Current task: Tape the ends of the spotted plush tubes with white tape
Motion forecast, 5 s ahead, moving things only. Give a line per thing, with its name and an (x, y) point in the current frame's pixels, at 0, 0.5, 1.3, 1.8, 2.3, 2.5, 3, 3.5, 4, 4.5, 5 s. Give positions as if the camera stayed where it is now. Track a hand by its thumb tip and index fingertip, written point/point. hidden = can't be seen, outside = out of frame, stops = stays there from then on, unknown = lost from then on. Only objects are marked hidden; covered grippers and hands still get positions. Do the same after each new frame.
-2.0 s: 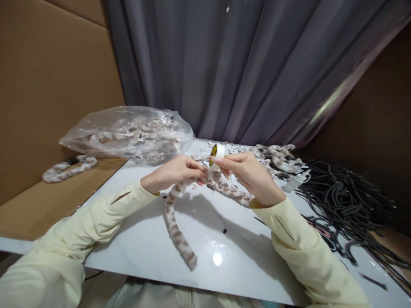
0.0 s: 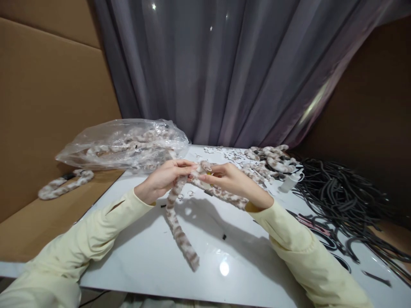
spotted plush tube: (170, 210) (171, 210) (170, 223) (170, 230) (172, 231) (170, 230) (166, 230) stops
white tape roll with yellow core: (207, 174) (206, 180) (203, 192) (214, 213) (205, 217) (203, 211) (195, 207) (195, 209) (194, 217) (193, 218) (190, 244)
black and white scissors: (326, 244) (326, 244) (326, 244) (326, 244) (302, 240) (301, 241) (274, 218) (250, 203) (244, 207) (238, 207) (237, 209)
left hand: (200, 169)/(199, 169) (202, 173)/(203, 177) (205, 178)/(198, 188) (217, 195)/(204, 197) (214, 201)/(202, 204) (211, 199)/(202, 200) (209, 194)/(198, 197) (209, 197)/(201, 199) (211, 199)/(205, 206) (210, 198)/(205, 204) (208, 191)/(200, 195)
right hand: (199, 178)/(218, 184) (201, 182)/(214, 190) (199, 203)/(216, 209) (215, 209)/(215, 232) (332, 252)/(315, 234) (326, 257)/(307, 244) (285, 235)/(283, 220) (262, 220)/(261, 203) (259, 219)/(257, 210) (250, 218)/(250, 210) (247, 216)/(250, 212)

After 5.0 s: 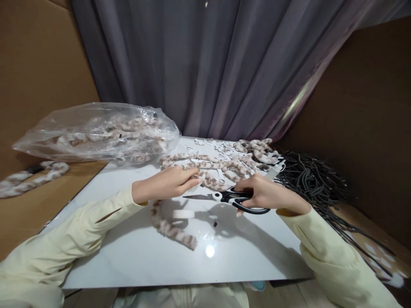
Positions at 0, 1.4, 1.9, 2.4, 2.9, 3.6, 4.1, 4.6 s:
spotted plush tube: (158, 222) (203, 211) (208, 205) (218, 209) (215, 220) (223, 209) (224, 209) (221, 213)
black and white scissors: (229, 198) (251, 205) stops
left hand: (201, 182)/(193, 186) (217, 221)/(216, 193) (219, 209)/(213, 203) (223, 202)/(215, 214) (226, 216)/(215, 222) (220, 210)/(212, 220) (217, 205)/(210, 219) (212, 210)/(214, 219)
right hand: (238, 204)/(240, 200) (211, 212)/(205, 218) (217, 209)/(220, 225) (222, 209)/(222, 222) (224, 214)/(220, 208) (227, 205)/(222, 211) (225, 207)/(223, 212) (218, 213)/(214, 207)

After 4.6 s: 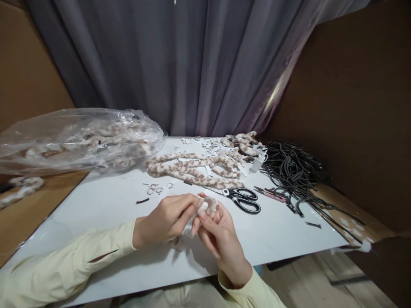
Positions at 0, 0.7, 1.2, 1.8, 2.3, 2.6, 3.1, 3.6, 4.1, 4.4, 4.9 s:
spotted plush tube: (204, 208) (202, 213) (196, 214) (185, 218) (175, 229) (174, 242) (147, 217) (141, 205) (144, 210) (141, 192) (155, 175)
white tape roll with yellow core: (169, 233) (169, 233) (169, 233) (169, 233) (169, 233) (169, 233) (169, 233) (173, 202) (177, 190) stops
left hand: (195, 205)/(197, 215) (201, 204)/(192, 219) (208, 205)/(196, 218) (205, 209)/(191, 225) (203, 220)/(189, 224) (202, 219)/(191, 226) (170, 186)/(154, 199) (125, 178)/(121, 186) (122, 179)/(121, 192) (111, 173)/(122, 172) (115, 173)/(125, 173)
right hand: (200, 207)/(198, 202) (199, 214)/(204, 198) (208, 216)/(211, 194) (211, 214)/(196, 199) (206, 212)/(197, 201) (207, 216)/(197, 218) (180, 194)/(176, 184) (184, 206)/(185, 212) (147, 223)/(149, 206) (161, 187)/(158, 183) (181, 153)/(189, 140)

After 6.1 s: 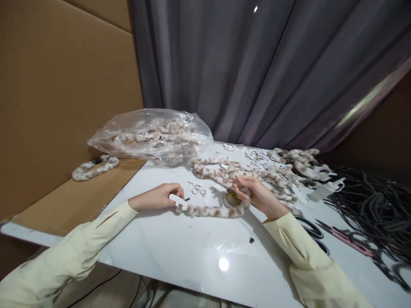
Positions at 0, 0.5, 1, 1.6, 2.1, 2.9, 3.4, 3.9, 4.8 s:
spotted plush tube: (215, 212) (215, 211) (218, 198) (213, 206) (209, 212) (208, 212) (203, 212) (199, 216) (184, 198)
left hand: (175, 204)/(180, 200) (179, 211)/(184, 206) (175, 203)/(174, 203) (188, 196)/(185, 202) (187, 192)/(187, 195) (188, 191)/(187, 186) (185, 189)/(187, 186) (181, 189)/(180, 193) (177, 182)/(178, 182)
right hand: (235, 176)/(233, 184) (235, 178)/(237, 185) (245, 173)/(248, 181) (209, 191)/(211, 196) (186, 198)/(188, 206) (190, 190)/(188, 193) (198, 189)/(186, 191) (197, 195)/(188, 198) (198, 186)/(198, 194)

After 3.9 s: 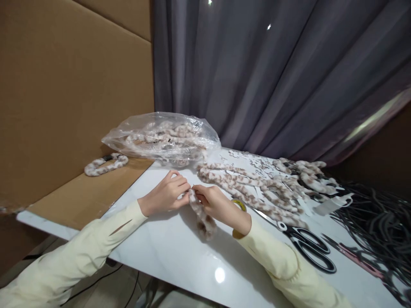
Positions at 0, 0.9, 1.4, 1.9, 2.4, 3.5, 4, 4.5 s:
spotted plush tube: (204, 220) (191, 201) (186, 205) (183, 202) (188, 206) (203, 208) (207, 211) (210, 212)
left hand: (188, 192)/(186, 195) (185, 184)/(186, 185) (194, 186)/(185, 202) (197, 188)/(194, 201) (198, 194)/(189, 205) (202, 206)/(195, 211) (196, 206)/(192, 211) (197, 208)/(194, 214)
right hand: (204, 199)/(195, 201) (205, 190)/(204, 198) (195, 200)/(198, 209) (192, 203)/(193, 209) (202, 196)/(193, 188) (201, 201)/(198, 198) (203, 202)/(199, 198) (206, 202)/(202, 198)

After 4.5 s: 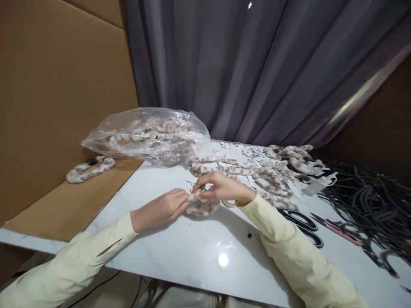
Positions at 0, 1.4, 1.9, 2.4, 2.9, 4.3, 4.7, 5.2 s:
spotted plush tube: (202, 206) (255, 192) (253, 197) (250, 200) stops
white tape roll with yellow core: (229, 203) (266, 224) (257, 224) (253, 224) (252, 225) (255, 226) stops
left hand: (188, 203)/(187, 210) (263, 185)/(253, 198) (263, 189)/(253, 202) (255, 191)/(248, 203) stops
right hand: (197, 196)/(193, 193) (263, 229)/(253, 209) (263, 229)/(251, 212) (260, 228)/(250, 213) (260, 229)/(247, 216) (262, 225)/(253, 218) (258, 225)/(259, 231) (264, 223)/(261, 229)

